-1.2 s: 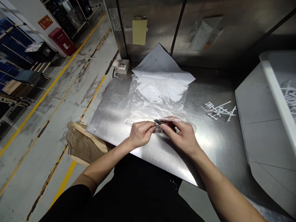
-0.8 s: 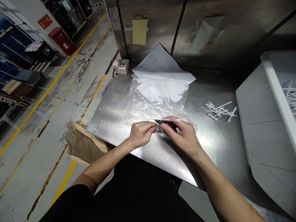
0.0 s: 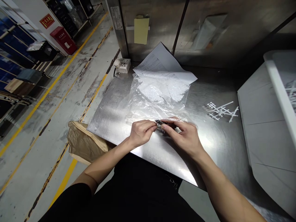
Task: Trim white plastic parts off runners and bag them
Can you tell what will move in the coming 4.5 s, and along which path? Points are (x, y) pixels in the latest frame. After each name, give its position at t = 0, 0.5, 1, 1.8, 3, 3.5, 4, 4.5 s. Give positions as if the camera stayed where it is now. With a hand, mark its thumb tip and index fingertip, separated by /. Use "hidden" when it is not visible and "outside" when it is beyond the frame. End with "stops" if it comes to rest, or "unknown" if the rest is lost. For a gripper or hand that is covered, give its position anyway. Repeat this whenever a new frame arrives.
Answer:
small metal cutters: (160, 122) (164, 118) (164, 120) (164, 121) (162, 122) (164, 118) (164, 119) (162, 122)
left hand: (156, 125)/(157, 129) (155, 124)/(157, 128) (151, 120)/(152, 128) (151, 120)/(151, 128) (151, 120)/(152, 126) (155, 125)/(155, 132) stops

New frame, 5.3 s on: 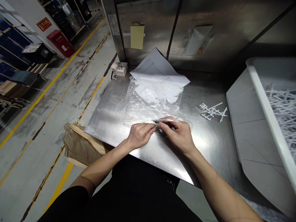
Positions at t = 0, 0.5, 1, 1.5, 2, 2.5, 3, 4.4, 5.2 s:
small metal cutters: (158, 122) (160, 120) (160, 122) (160, 122) (159, 124) (158, 125) (158, 123) (160, 117) (164, 120)
white plastic runner: (157, 126) (154, 124) (152, 123) (153, 124) (152, 124) (151, 124) (152, 123) hidden hidden
left hand: (155, 128)/(155, 129) (149, 124)/(150, 130) (148, 123)/(150, 128) (148, 123)/(150, 127) (149, 122)/(151, 125) (149, 122)/(151, 125) (148, 122)/(150, 124) (72, 137)/(71, 136) (215, 110)/(215, 109)
right hand: (159, 122)/(156, 122) (161, 121)/(159, 121) (161, 123)/(160, 122) (161, 123)/(158, 122) (161, 124)/(159, 123) (160, 125)/(157, 124) (159, 122)/(158, 125) (160, 117)/(157, 115) (154, 116)/(156, 121)

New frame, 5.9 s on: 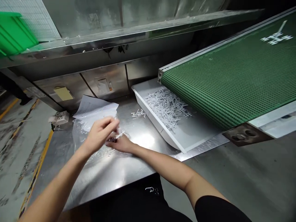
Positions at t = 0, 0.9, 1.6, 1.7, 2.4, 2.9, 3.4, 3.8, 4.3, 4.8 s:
small metal cutters: (111, 141) (106, 143) (106, 145) (106, 144) (105, 145) (104, 147) (110, 143) stops
white plastic runner: (119, 134) (103, 155) (103, 155) (102, 156) hidden hidden hidden hidden hidden hidden
white plastic runner: hidden (135, 116) (135, 116) (135, 116) (135, 116) (135, 116) (140, 111) (136, 115) (132, 102) (124, 98)
white plastic runner: hidden (143, 115) (143, 115) (143, 115) (143, 115) (143, 115) (143, 115) (140, 115) (133, 108) (120, 116)
left hand: (119, 122)/(116, 131) (102, 156)/(103, 155) (101, 155)/(103, 155) (100, 158)/(103, 157) outside (93, 136)/(96, 131) (136, 111)/(136, 113) (132, 114)/(132, 115) (128, 105)/(128, 105) (119, 99)/(122, 99)
right hand: (105, 144)/(107, 143) (104, 143)/(106, 143) (106, 145)/(106, 145) (107, 144)/(107, 144) (104, 146)/(104, 148) (102, 149)/(102, 150) (103, 146)/(108, 148) (104, 145)/(104, 145) stops

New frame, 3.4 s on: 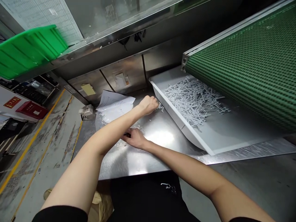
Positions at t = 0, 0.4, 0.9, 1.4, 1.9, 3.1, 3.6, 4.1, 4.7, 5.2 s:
small metal cutters: (127, 134) (127, 134) (127, 135) (125, 134) (124, 132) (124, 134) (122, 138) stops
white plastic runner: (158, 104) (154, 109) (149, 96) (140, 91) (123, 141) (128, 144) stops
white plastic runner: (161, 107) (158, 109) (150, 102) (136, 110) stops
left hand: (153, 105)/(153, 107) (149, 108)/(149, 109) (145, 99)/(145, 98) (136, 92)/(138, 92) (114, 141)/(118, 144) (122, 147)/(126, 149) stops
right hand: (120, 136)/(124, 139) (121, 136)/(121, 136) (121, 136)/(121, 136) (121, 136)/(121, 137) (122, 132)/(123, 133) (123, 134)/(123, 134) (121, 138)/(123, 141) stops

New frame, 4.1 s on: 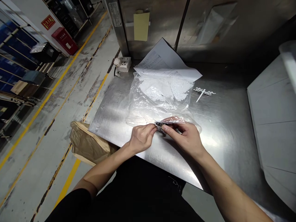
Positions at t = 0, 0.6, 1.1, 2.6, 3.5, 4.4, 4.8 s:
small metal cutters: (160, 124) (160, 125) (161, 125) (164, 121) (162, 123) (163, 122) (165, 120)
right hand: (162, 125)/(160, 126) (162, 126)/(160, 125) (162, 127)/(160, 123) (163, 121)/(163, 123) (163, 124)/(162, 125) (163, 122)/(162, 124) (166, 120)/(165, 119)

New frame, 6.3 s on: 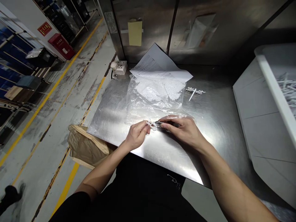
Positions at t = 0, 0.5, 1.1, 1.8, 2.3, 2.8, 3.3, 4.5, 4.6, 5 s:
white plastic runner: (152, 125) (152, 124) (150, 123) (151, 123) (152, 125) (159, 131) (158, 129) stops
left hand: (149, 125)/(148, 133) (149, 124)/(149, 131) (148, 122)/(148, 129) (148, 122)/(148, 129) (149, 125)/(150, 132) (155, 132)/(155, 138) (153, 130)/(154, 137) (155, 128)/(153, 134) stops

